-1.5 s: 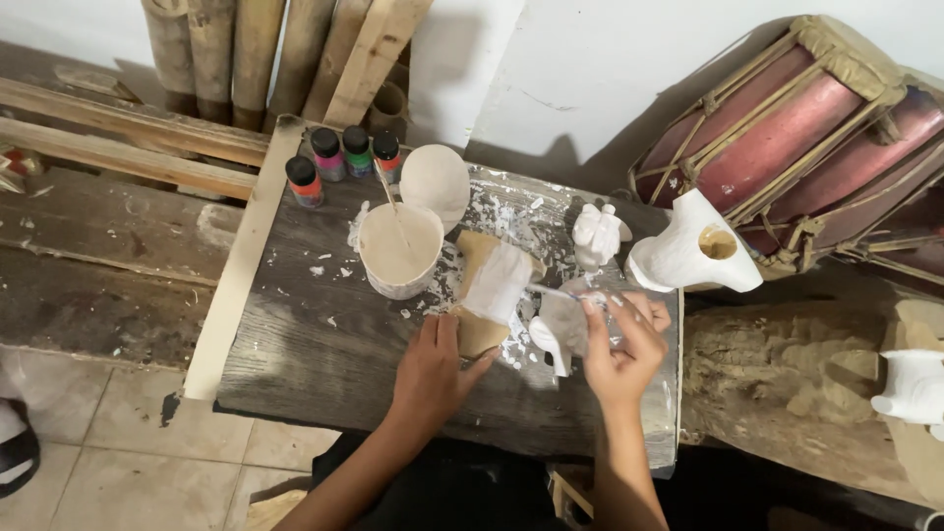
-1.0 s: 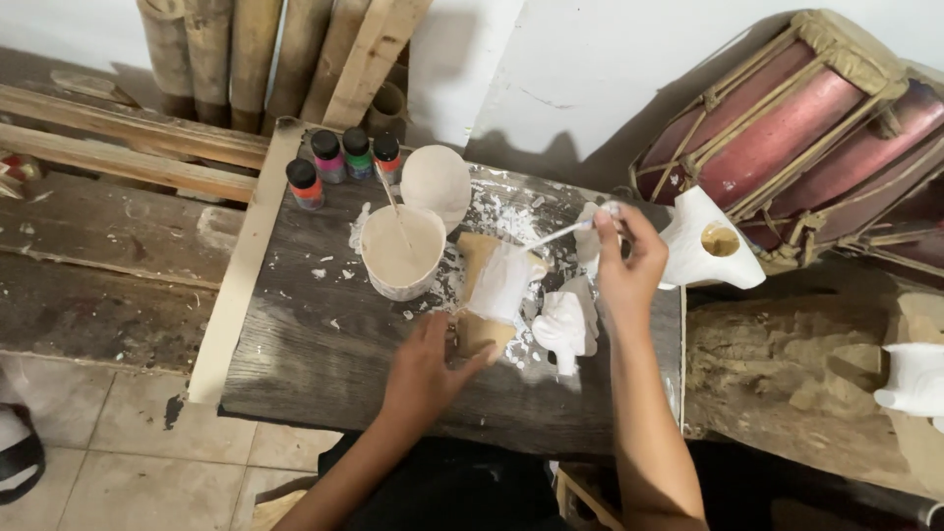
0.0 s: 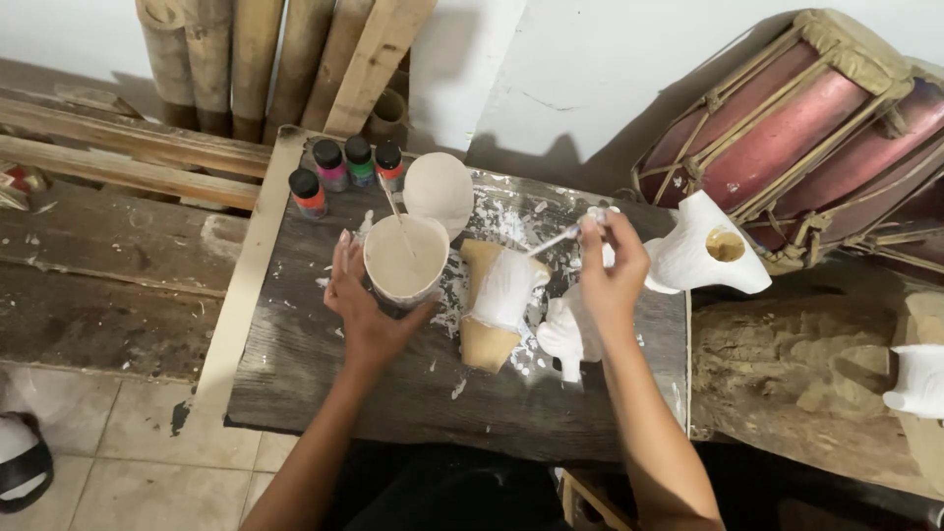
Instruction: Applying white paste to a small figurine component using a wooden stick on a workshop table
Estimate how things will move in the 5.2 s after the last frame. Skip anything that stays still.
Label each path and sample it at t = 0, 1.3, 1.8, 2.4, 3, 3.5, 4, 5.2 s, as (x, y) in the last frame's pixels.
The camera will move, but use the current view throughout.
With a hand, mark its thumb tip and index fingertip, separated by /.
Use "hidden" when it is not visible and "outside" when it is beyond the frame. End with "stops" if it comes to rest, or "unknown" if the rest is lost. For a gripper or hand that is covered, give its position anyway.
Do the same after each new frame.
white cup of paste with stirrer: (406, 261) (419, 291) (418, 277) (403, 264) stops
thin paste-coated applicator stick: (562, 237) (443, 287) (444, 271) (549, 263) (550, 248) (550, 268) (531, 277) (496, 297)
left hand: (436, 299)/(364, 250) (442, 306)/(376, 271) (438, 299)/(358, 265) (441, 326)/(342, 283) (470, 362)/(461, 340) (473, 365)/(472, 345) stops
right hand: (584, 220)/(580, 218) (428, 293)/(421, 298) (434, 278)/(427, 283) (608, 252)/(608, 253) (595, 234)/(597, 231) (584, 266)/(581, 254) (557, 279)/(558, 270) (529, 288)/(523, 285)

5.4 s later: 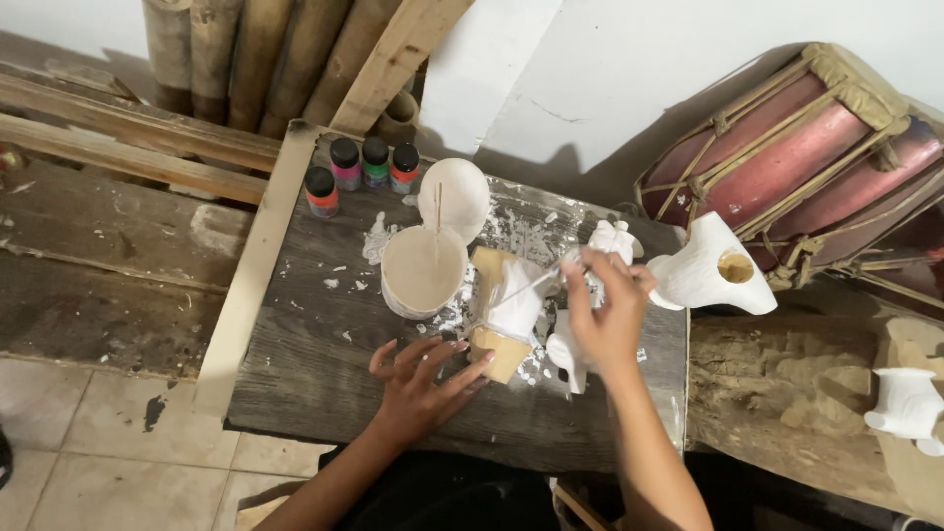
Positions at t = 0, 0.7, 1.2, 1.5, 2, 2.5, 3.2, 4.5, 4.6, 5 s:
thin paste-coated applicator stick: (534, 283) (533, 277) (559, 249) (560, 230) (577, 281) (567, 228) (568, 287) (526, 225) (527, 223) (527, 266)
right hand: (571, 268)/(566, 258) (562, 280)/(544, 282) (598, 216)/(589, 226) (600, 209)/(588, 208) (606, 276)/(604, 262) (607, 204)/(600, 213) (605, 272)/(600, 259) (554, 197)/(542, 198) (553, 197)/(543, 191) (561, 259)/(538, 258)

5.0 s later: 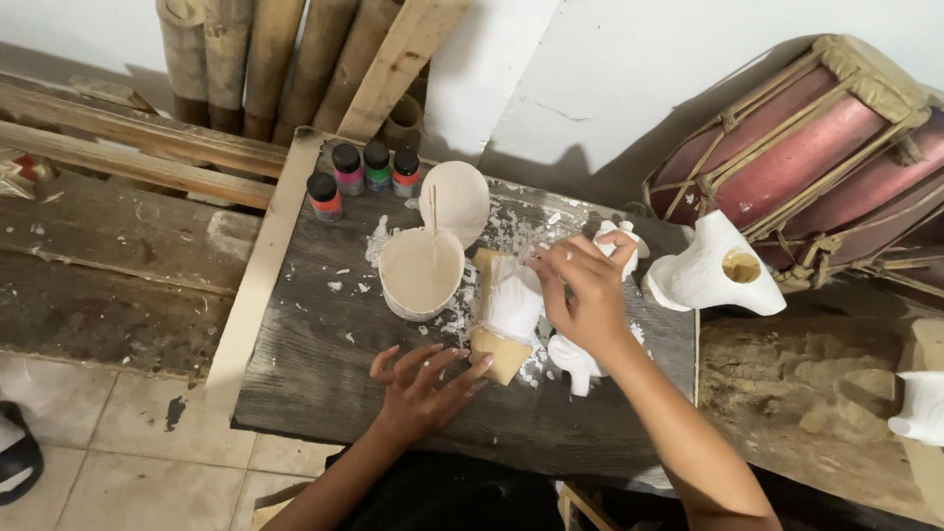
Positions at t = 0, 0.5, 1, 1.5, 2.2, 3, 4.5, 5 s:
thin paste-coated applicator stick: (521, 267) (530, 225) (529, 256) (520, 258) (508, 293) (502, 266) (508, 233) (525, 227)
right hand: (555, 260)/(532, 260) (558, 200)/(555, 196) (558, 250)/(540, 252) (549, 254)/(541, 268) (526, 278)/(520, 273) (510, 259)/(506, 254) (516, 221)/(520, 223) (548, 211)/(539, 196)

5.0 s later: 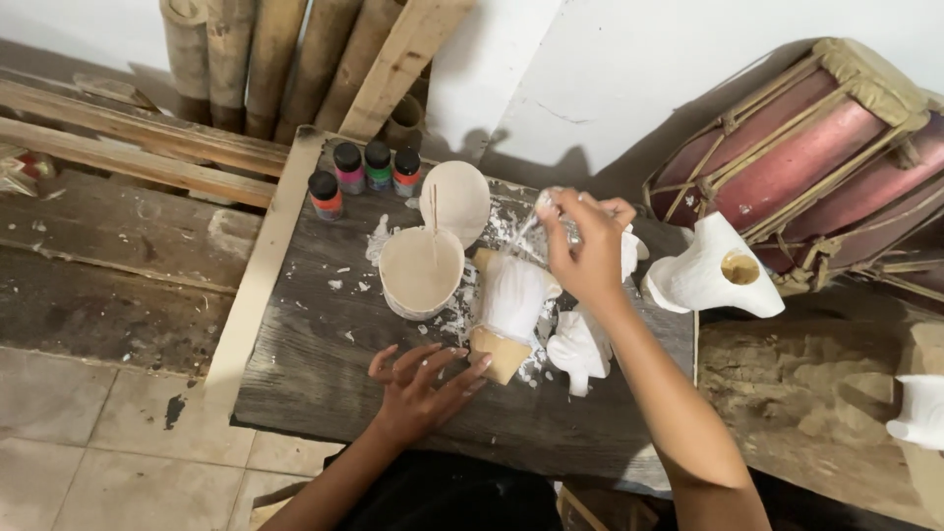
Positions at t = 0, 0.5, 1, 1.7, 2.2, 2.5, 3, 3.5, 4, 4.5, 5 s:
thin paste-coated applicator stick: (525, 227) (533, 229) (553, 223) (568, 227) (568, 241) (575, 255) (595, 247) (600, 254) (606, 275) (607, 281) (594, 269)
right hand: (548, 212)/(540, 197) (552, 217)/(540, 204) (588, 195)/(580, 195) (613, 198)/(606, 198) (587, 220)/(579, 231) (604, 226)/(594, 230) (643, 225)/(630, 230) (656, 235)/(644, 241) (654, 265)/(644, 267) (645, 278)/(636, 275) (635, 268)/(626, 266)

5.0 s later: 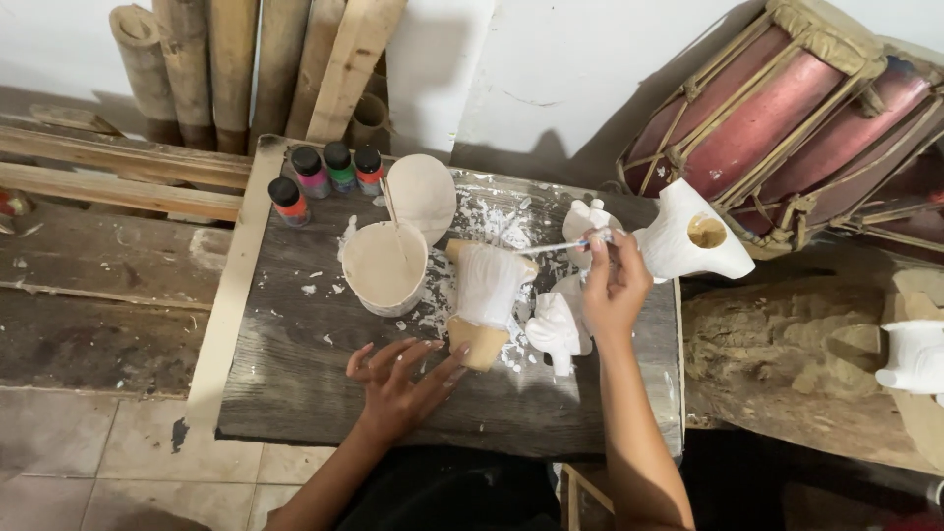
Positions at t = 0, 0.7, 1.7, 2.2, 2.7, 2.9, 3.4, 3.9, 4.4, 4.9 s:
thin paste-coated applicator stick: (559, 246) (563, 254) (566, 270) (567, 287) (567, 280) (564, 293) (568, 290) (577, 267) (574, 263) (586, 279)
right hand: (598, 241)/(590, 240) (603, 252)/(595, 247) (605, 270)/(598, 264) (607, 293)/(604, 291) (597, 290)/(594, 283) (595, 305)/(593, 297) (599, 297)/(594, 297) (616, 277)/(615, 270) (609, 274)/(607, 261) (624, 307)/(632, 299)

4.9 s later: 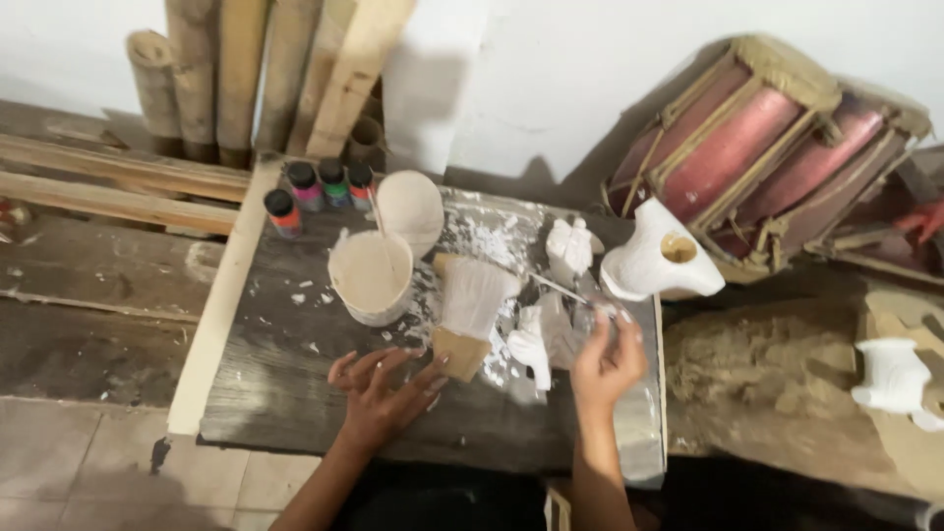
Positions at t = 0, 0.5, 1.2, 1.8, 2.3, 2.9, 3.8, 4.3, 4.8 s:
thin paste-coated applicator stick: (566, 292) (523, 321) (531, 325) (507, 314) (510, 317) (506, 312) (499, 308) (459, 286) (384, 269)
left hand: (444, 375)/(443, 362) (422, 356)/(404, 340) (419, 357)/(424, 363) (412, 356)/(409, 359) (407, 345)/(419, 345) (423, 345)/(427, 345) (413, 349)/(427, 347) (423, 344)/(426, 346) (408, 342)/(427, 346)
right hand: (603, 319)/(611, 313) (551, 346)/(554, 337) (553, 369)/(554, 365) (516, 373)/(522, 361) (517, 367)/(518, 358) (522, 360)/(524, 349) (523, 365)/(525, 351) (504, 341)/(513, 380) (393, 283)/(384, 274)

